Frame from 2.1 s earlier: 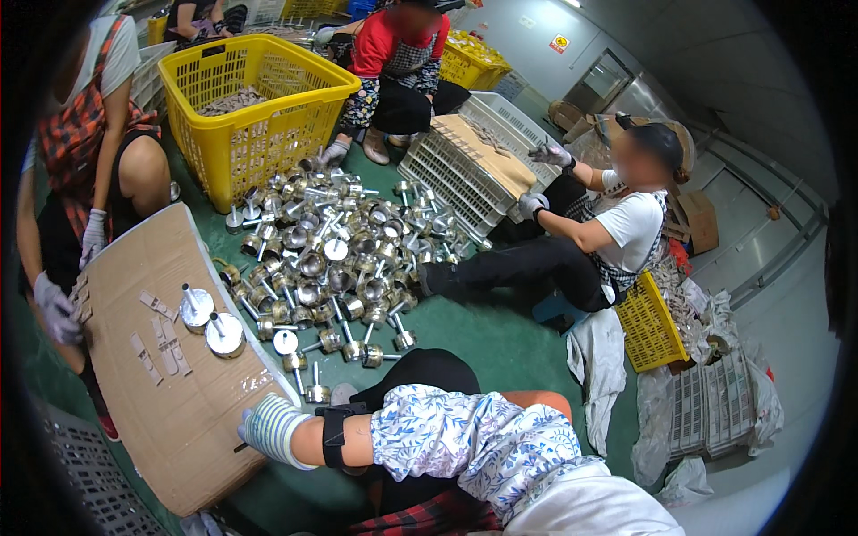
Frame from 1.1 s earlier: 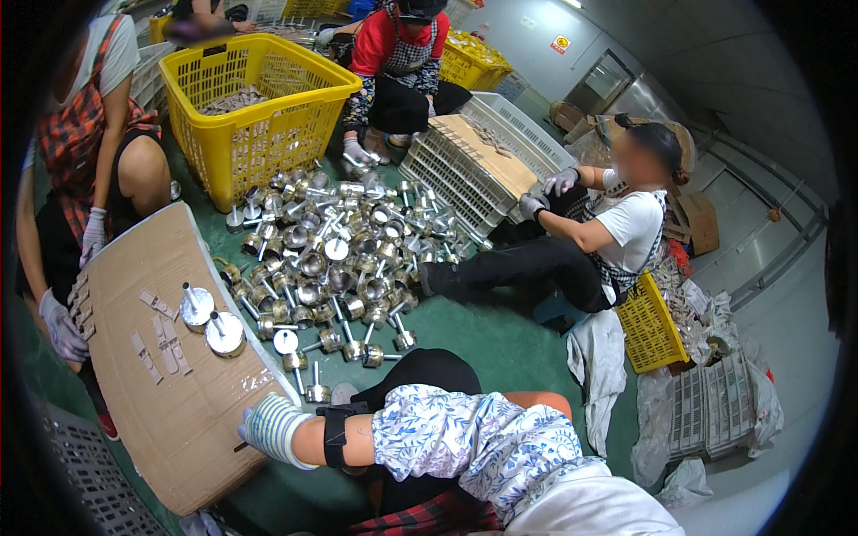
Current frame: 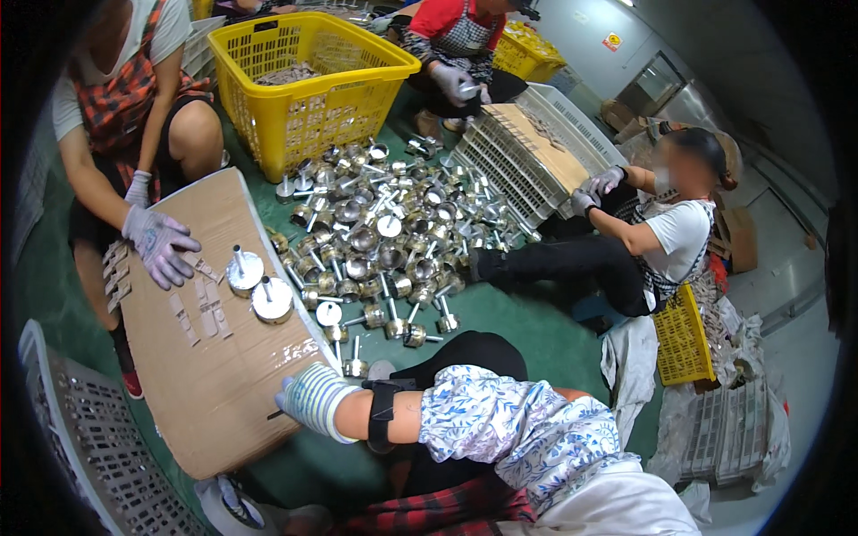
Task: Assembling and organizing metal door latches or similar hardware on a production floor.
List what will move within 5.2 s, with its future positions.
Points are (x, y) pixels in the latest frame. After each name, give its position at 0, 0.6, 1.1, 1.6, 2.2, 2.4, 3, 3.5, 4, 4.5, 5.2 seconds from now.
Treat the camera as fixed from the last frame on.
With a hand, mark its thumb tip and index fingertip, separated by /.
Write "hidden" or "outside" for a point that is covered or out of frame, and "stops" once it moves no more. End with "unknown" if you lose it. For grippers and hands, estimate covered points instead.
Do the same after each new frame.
yellow utility knife: (279, 413) (292, 407) (289, 402) (333, 323) (341, 331) (339, 332) (329, 310) (327, 312) (306, 339) (296, 348) (297, 420)
left hand: (235, 493)/(222, 477) (244, 489)/(240, 488) (231, 480)/(233, 480) (225, 482)/(228, 479) (226, 485)/(225, 483) (227, 482)/(225, 479) (225, 485)/(225, 479) (225, 483)/(226, 481) (217, 482)/(228, 482) (217, 477)/(227, 480) (253, 484)/(234, 475)
right hand: (306, 410)/(292, 399) (310, 400)/(302, 393) (310, 395)/(302, 387) (344, 331)/(348, 319) (348, 338)/(355, 328) (350, 343)/(357, 333) (328, 326)/(329, 309) (319, 332)/(315, 321) (311, 349)/(307, 335) (311, 359)/(304, 346) (326, 446)/(312, 437)

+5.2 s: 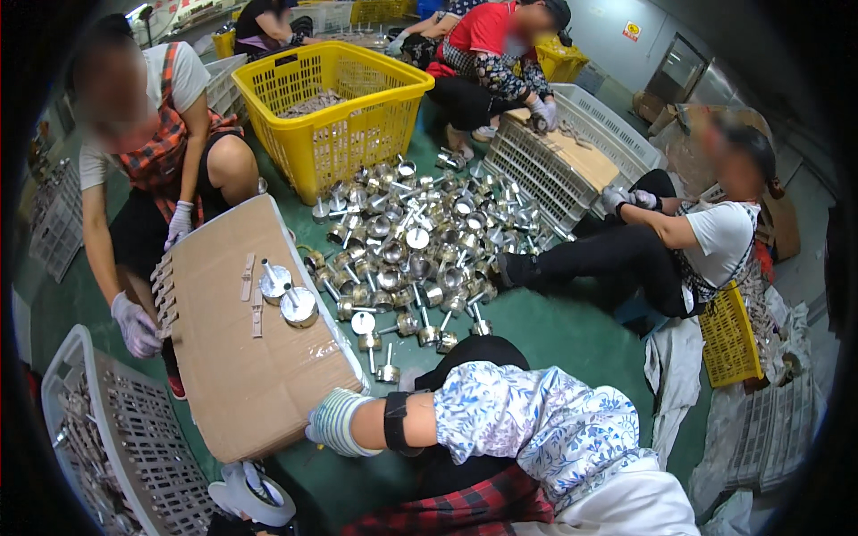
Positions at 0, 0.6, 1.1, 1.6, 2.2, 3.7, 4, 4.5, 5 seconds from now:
left hand: (269, 475)/(253, 467) (263, 487)/(248, 472) (267, 491)/(247, 469) (260, 495)/(252, 486) (257, 476)/(243, 465) stops
right hand: (336, 443)/(325, 434) (326, 433)/(317, 427) (328, 432)/(320, 427) (314, 437)/(307, 429) (320, 435)/(314, 427) stops

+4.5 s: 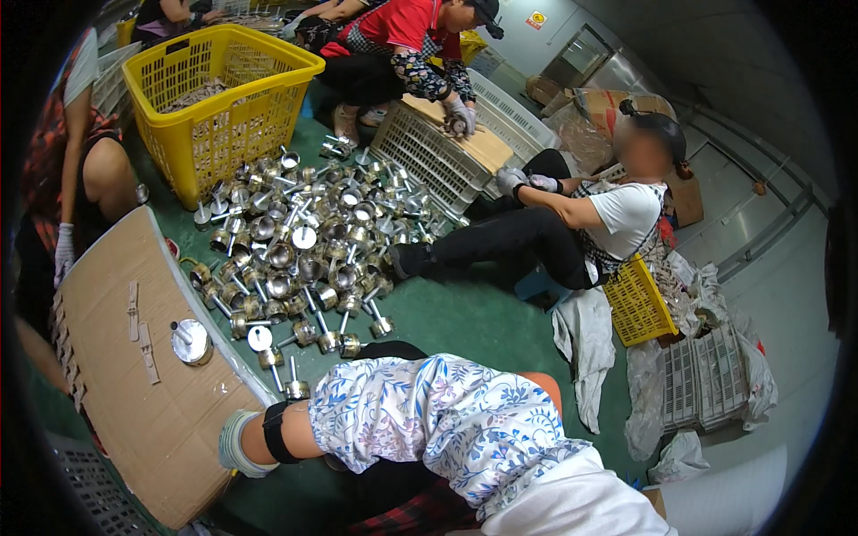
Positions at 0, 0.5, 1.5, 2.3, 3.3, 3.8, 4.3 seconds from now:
left hand: (218, 532)/(198, 525) (213, 532)/(199, 527) (213, 531)/(197, 523) (215, 535)/(200, 527) (212, 530)/(198, 524) outside outside

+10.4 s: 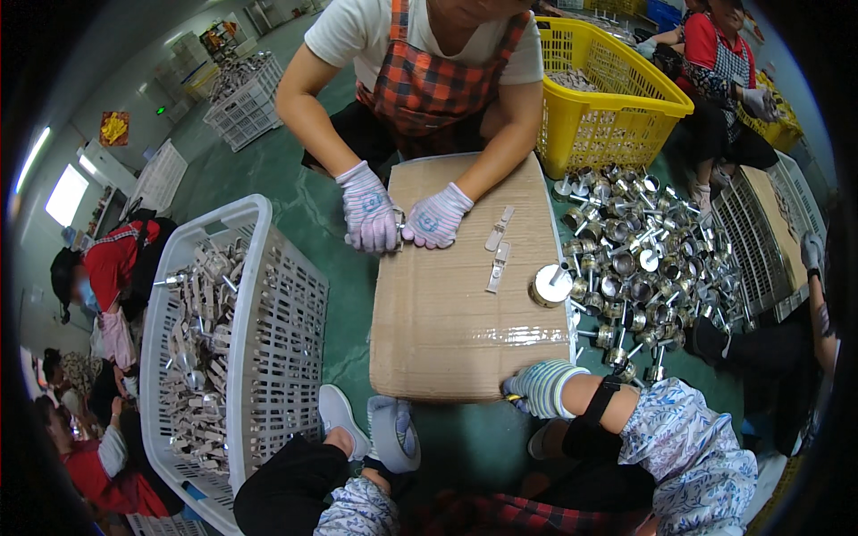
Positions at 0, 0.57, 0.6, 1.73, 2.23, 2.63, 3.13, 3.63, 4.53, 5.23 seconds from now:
roll of clear tape: (394, 435) (393, 436) (392, 436) (392, 436) (392, 437) (387, 444) (387, 456) (377, 443) (390, 470) (388, 472)
left hand: (386, 398)/(399, 395) (384, 400)/(395, 396) (384, 400)/(393, 396) (382, 401)/(392, 395) (381, 404)/(391, 400) (391, 418)/(392, 410) (395, 426)/(385, 410) (383, 410)/(378, 392) (402, 443)/(406, 436) (405, 449)/(405, 440)

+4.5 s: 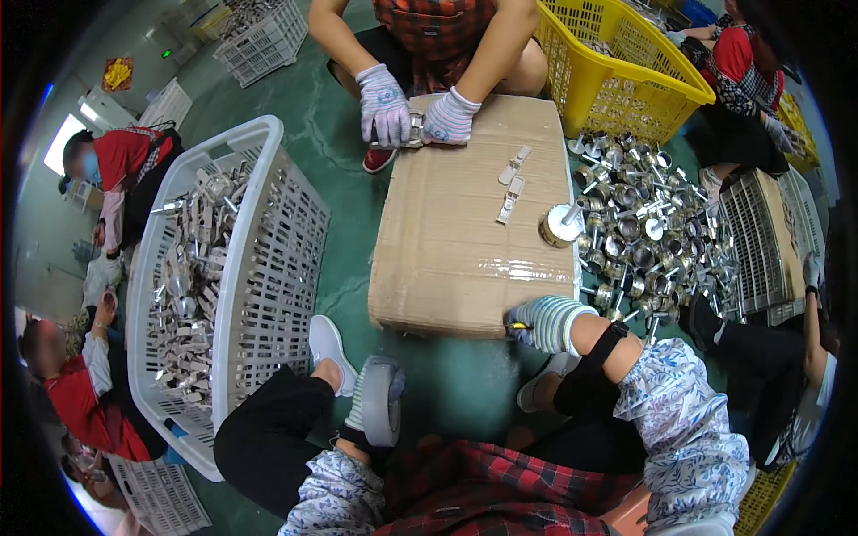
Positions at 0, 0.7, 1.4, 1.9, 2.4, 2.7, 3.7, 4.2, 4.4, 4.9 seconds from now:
roll of clear tape: (382, 403) (380, 406) (383, 410) (385, 414) (386, 415) (384, 430) (416, 395) (411, 411) (402, 416) (413, 435)
yellow utility knife: (519, 326) (520, 326) (520, 326) (520, 326) (519, 327) (517, 333) (414, 330) (426, 336) (431, 338) (414, 333)
left hand: (397, 375)/(401, 369) (400, 381)/(400, 372) (398, 383)/(400, 374) (401, 387)/(397, 371) (410, 388)/(406, 373) (404, 401)/(406, 387) (408, 355)/(416, 352) (417, 374)/(416, 368) (401, 373)/(407, 368) (402, 369)/(415, 371)

